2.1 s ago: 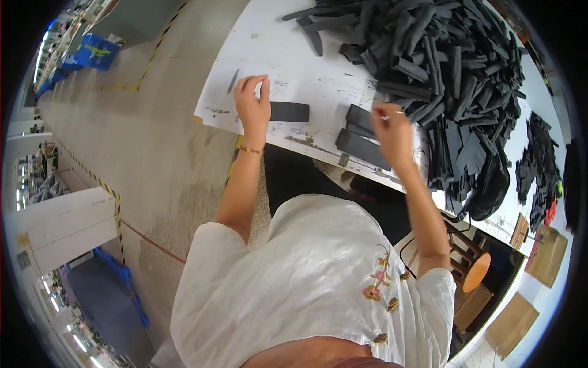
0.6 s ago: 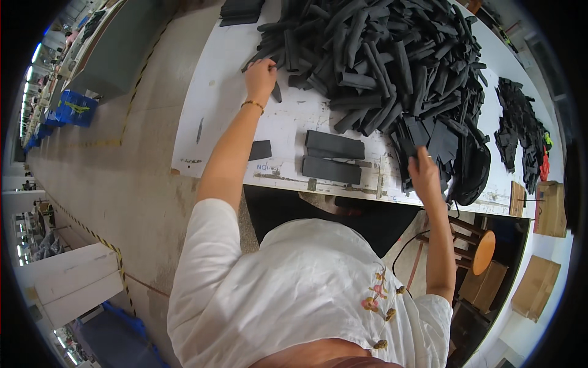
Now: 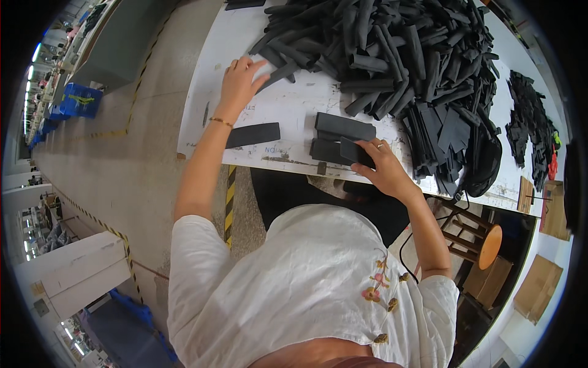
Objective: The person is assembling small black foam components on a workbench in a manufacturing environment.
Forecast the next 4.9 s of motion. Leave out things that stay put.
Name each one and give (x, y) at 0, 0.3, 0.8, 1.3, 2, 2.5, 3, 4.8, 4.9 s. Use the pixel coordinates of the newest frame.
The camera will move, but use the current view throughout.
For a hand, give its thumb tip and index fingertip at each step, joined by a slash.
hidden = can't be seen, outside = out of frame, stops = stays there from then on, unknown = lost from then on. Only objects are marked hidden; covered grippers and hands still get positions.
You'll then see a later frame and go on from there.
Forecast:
black fabric sleeve: (277, 75) (269, 81) (276, 85) (298, 95) (308, 99) (310, 101) (294, 99) (309, 107) (308, 108)
flat black foam strip: (356, 153) (349, 158) (354, 138) (344, 127) (346, 124) (350, 117) (341, 133) hidden hidden
left hand: (267, 77)/(268, 66) (288, 64)/(296, 84) (284, 89)/(288, 89) (304, 103)/(308, 94) (310, 101)/(315, 93) (319, 101)/(317, 101) (328, 101)/(338, 98) (314, 93)/(330, 89) (314, 95)/(330, 90)
right hand: (357, 168)/(359, 144) (349, 178)/(350, 149) (350, 157)/(356, 128) (346, 143)/(352, 119) (354, 135)/(354, 118) (362, 128)/(358, 116) (341, 143)/(347, 127) (347, 135)/(351, 132) (346, 135)/(350, 130)

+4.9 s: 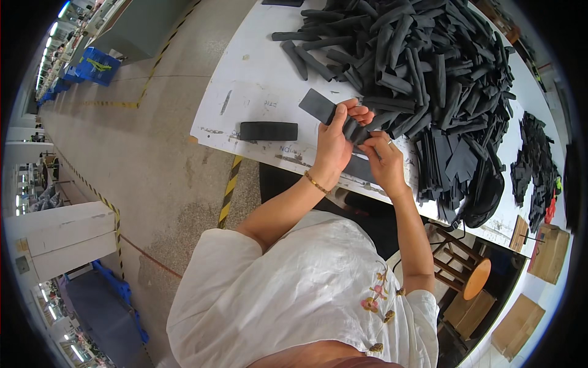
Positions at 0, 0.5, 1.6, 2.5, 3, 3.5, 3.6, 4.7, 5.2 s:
black fabric sleeve: (333, 115) (334, 109) (355, 119) (356, 167) stops
black fabric sleeve: (295, 60) (295, 60) (295, 60) (306, 48) (302, 71) (299, 97) (310, 93) (336, 107) (346, 107)
flat black foam strip: hidden hidden hidden hidden (432, 164) (438, 145) (438, 141) (378, 144) (376, 130)
left hand: (341, 103)/(355, 102) (338, 95)/(355, 92) (323, 90)/(331, 93) (313, 44)/(300, 47) (299, 69)/(294, 66) (292, 83)/(303, 87) (300, 86)/(311, 89) (343, 108)/(347, 102) (349, 109)/(352, 106)
right hand: (363, 148)/(368, 144) (360, 132)/(363, 134) (388, 123)/(385, 125) (443, 174)/(445, 175) (439, 164)/(444, 161) (439, 157)/(444, 157) (434, 157)/(442, 157) (377, 150)/(379, 138) (383, 142)/(384, 131)

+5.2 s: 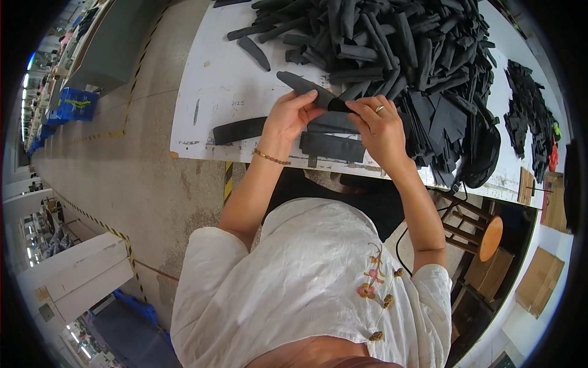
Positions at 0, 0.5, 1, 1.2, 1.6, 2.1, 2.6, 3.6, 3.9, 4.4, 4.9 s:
black fabric sleeve: (308, 89) (282, 84) (272, 87) (285, 92) (296, 97) (302, 97) (300, 97) (296, 92) (299, 95) (320, 97) (321, 100)
flat black foam strip: (344, 106) (333, 113) (330, 116) (330, 116) (343, 119) hidden hidden hidden hidden hidden hidden
left hand: (313, 91)/(317, 86) (326, 90)/(325, 76) (307, 88)/(322, 85) (314, 92)/(330, 90) (292, 73)/(304, 74) (310, 82)/(322, 87) (308, 86)/(325, 86) (296, 82)/(316, 76) (293, 79)/(314, 72) (292, 88)/(305, 88) (296, 96)/(300, 104)
right hand: (354, 116)/(352, 104) (328, 124)/(337, 95) (340, 135)/(344, 123) (334, 128)/(338, 120) (345, 132)/(350, 128) (339, 129)/(343, 127) (341, 124)/(344, 121) (328, 108)/(335, 109) (343, 103)/(342, 101) (359, 120)/(354, 109) (356, 109)/(355, 106)

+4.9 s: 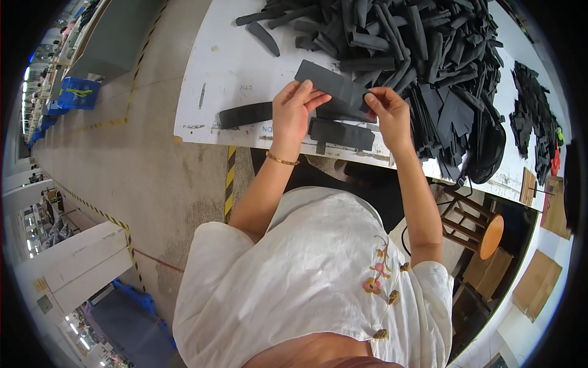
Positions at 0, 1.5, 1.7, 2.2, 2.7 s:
black fabric sleeve: (334, 86) (347, 109) stops
black fabric sleeve: (264, 38) (281, 59) (289, 76) (316, 84) (317, 79)
flat black foam strip: hidden (424, 132) (424, 132) (424, 133) (378, 111)
left hand: (308, 81)/(312, 89) (271, 50)/(277, 54) (278, 70)/(282, 74) (311, 86)/(317, 79) (316, 76)/(319, 74)
right hand: (367, 97)/(367, 94) (430, 126)/(434, 124) (436, 123)/(439, 121) (423, 129)/(434, 126) (382, 128)/(386, 114)

